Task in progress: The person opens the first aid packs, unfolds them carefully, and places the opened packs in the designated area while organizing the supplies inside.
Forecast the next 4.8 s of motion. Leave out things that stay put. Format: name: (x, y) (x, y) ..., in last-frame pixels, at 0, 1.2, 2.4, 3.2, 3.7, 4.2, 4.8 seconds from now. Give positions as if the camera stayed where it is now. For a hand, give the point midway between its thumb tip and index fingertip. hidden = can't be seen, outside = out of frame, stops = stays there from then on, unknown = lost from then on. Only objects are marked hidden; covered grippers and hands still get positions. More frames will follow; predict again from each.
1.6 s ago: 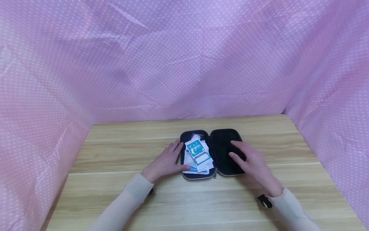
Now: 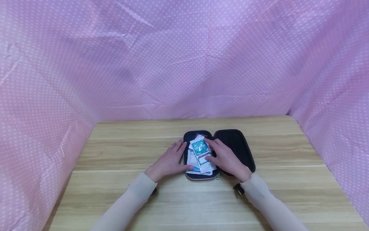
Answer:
teal and white packet: (203, 153) (220, 143) (242, 140) (244, 140) (242, 143) (238, 144) (233, 143)
right hand: (204, 149) (223, 143) (246, 140) (247, 139) (245, 141) (243, 141) (238, 141)

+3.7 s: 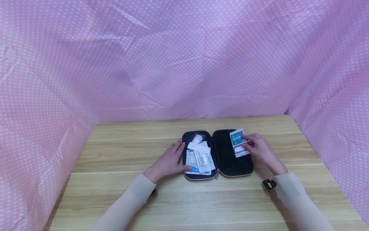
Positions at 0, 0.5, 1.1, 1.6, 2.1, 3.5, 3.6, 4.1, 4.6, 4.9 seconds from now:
teal and white packet: (240, 143) (236, 144) (230, 143) (227, 144) stops
right hand: (243, 141) (241, 141) (236, 141) (233, 141) (233, 140) (216, 146) (213, 148) (198, 153) (200, 151) (207, 144)

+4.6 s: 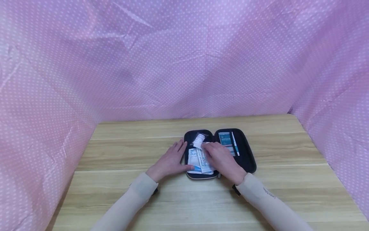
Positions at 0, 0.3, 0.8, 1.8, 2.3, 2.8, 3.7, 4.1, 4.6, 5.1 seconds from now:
small white wrapped adhesive bandage: (200, 146) (207, 143) (223, 142) (244, 150) (246, 154) (245, 158) (240, 162) (237, 162) (234, 163) (233, 164)
right hand: (202, 150) (209, 143) (225, 143) (247, 150) (250, 153) (247, 156) (241, 161) (241, 160) (238, 161) (239, 154)

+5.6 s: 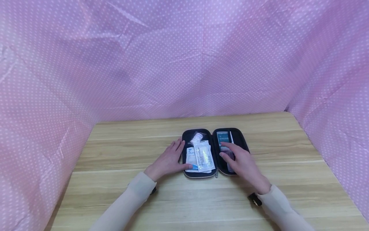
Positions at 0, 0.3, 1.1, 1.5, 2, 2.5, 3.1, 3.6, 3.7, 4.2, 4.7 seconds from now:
glossy white sachet: (204, 156) (204, 156) (202, 156) (202, 155) (205, 154) (214, 150) (232, 139) (242, 136) (243, 136) (242, 140) (240, 142)
right hand: (220, 150) (209, 152) (201, 156) (203, 154) (208, 151) (218, 147) (238, 136) (248, 132) (250, 132) (248, 135) (244, 137)

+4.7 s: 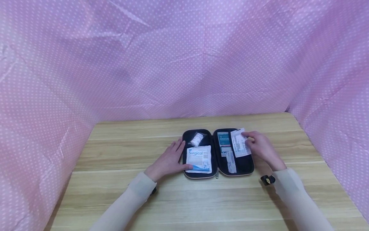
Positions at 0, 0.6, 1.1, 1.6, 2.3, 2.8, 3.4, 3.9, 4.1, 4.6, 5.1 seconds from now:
glossy white sachet: (240, 142) (234, 142) (230, 143) (230, 143) (226, 142) (225, 141) (218, 139) stops
white and blue Surgical packet: (199, 159) (199, 159) (199, 159) (199, 159) (199, 159) (199, 159) (199, 159) (199, 159) (198, 159) (200, 158) (218, 146)
right hand: (245, 138) (238, 138) (236, 138) (236, 138) (234, 138) (233, 138) (220, 137) (202, 153) (201, 156) (202, 152) (226, 139)

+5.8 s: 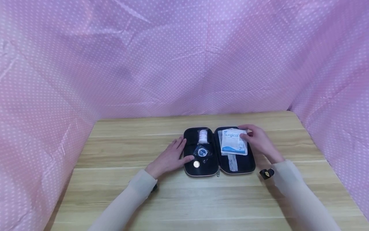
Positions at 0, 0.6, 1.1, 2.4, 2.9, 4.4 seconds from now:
small gold coin-like disc: (196, 164) (196, 164) (196, 164) (203, 162) (226, 158) (243, 164)
right hand: (240, 131) (233, 135) (205, 154) (202, 165) (225, 159) (242, 163)

